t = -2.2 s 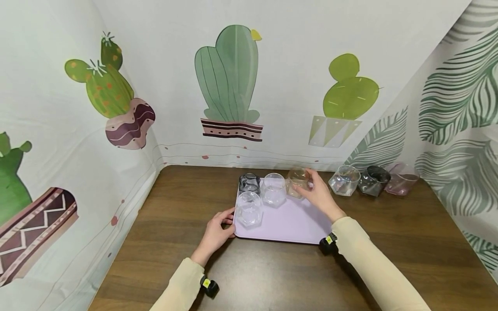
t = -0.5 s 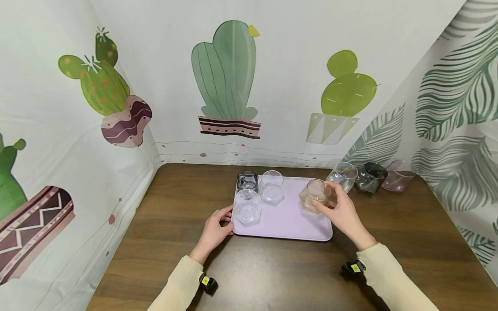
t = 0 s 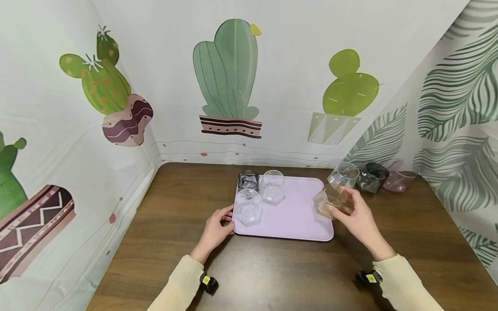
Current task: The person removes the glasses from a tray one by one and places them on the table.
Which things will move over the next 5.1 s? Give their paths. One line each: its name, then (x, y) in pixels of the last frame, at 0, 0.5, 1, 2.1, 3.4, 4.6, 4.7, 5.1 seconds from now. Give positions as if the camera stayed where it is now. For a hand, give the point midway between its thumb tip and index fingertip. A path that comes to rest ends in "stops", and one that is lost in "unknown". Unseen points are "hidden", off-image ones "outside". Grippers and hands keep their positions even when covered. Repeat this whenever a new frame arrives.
amber glass: (328, 200) (344, 203) (360, 203) (401, 205) (417, 202) stops
right hand: (337, 199) (351, 201) (367, 201) (411, 204) (428, 201) (438, 204) (438, 205) (429, 207)

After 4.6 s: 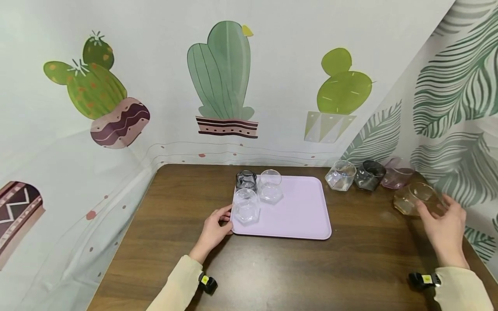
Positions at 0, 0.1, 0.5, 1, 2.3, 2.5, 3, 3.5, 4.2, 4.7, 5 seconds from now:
right hand: (435, 200) (435, 201) (425, 204) (397, 206) (323, 205) (314, 203) (298, 198) (285, 189) (274, 181) stops

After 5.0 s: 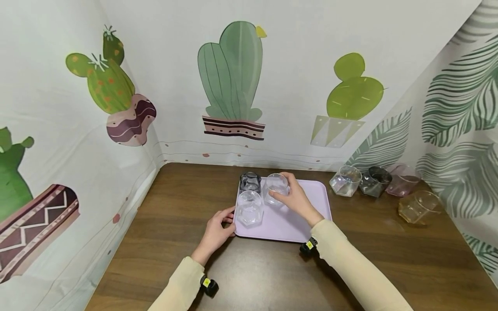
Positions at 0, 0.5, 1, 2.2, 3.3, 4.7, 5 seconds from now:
clear faceted glass: (275, 189) (282, 195) (291, 200) (322, 216) (366, 216) (388, 206) (388, 207)
right hand: (277, 184) (282, 189) (291, 193) (325, 208) (372, 212) (397, 202) (399, 201)

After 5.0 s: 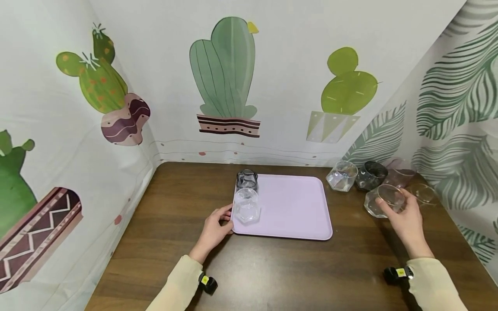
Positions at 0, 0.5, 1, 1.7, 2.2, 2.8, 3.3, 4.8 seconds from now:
right hand: (394, 195) (395, 197) (401, 203) (389, 211) (364, 211) (331, 210) (299, 207) (248, 201)

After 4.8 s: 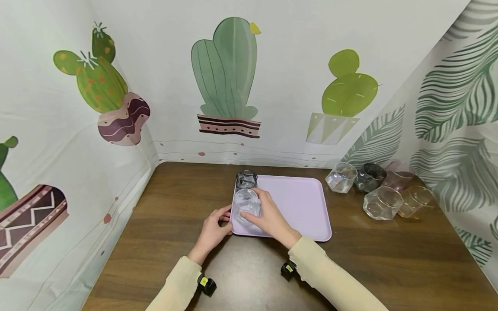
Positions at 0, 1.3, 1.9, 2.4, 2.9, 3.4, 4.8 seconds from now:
clear faceted glass: (247, 207) (264, 213) (288, 215) (310, 215) (333, 207) (347, 203) (349, 202)
right hand: (248, 202) (266, 208) (290, 210) (315, 208) (341, 203) (355, 199) (357, 197)

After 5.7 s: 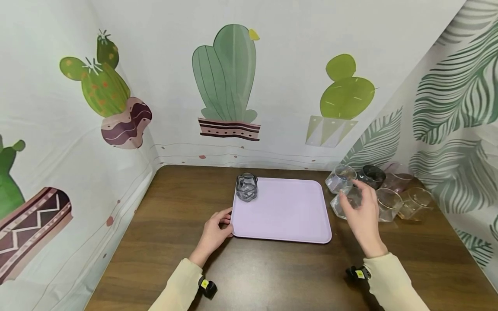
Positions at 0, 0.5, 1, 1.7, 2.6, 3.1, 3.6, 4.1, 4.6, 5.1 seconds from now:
smoky gray glass: (247, 187) (247, 187) (247, 187) (247, 187) (249, 190) (259, 200) (276, 211) (296, 218) (325, 226) (351, 232)
right hand: (348, 188) (303, 187) (270, 184) (249, 183) (250, 189) (259, 199) (277, 210) (298, 218) (328, 226) (356, 233)

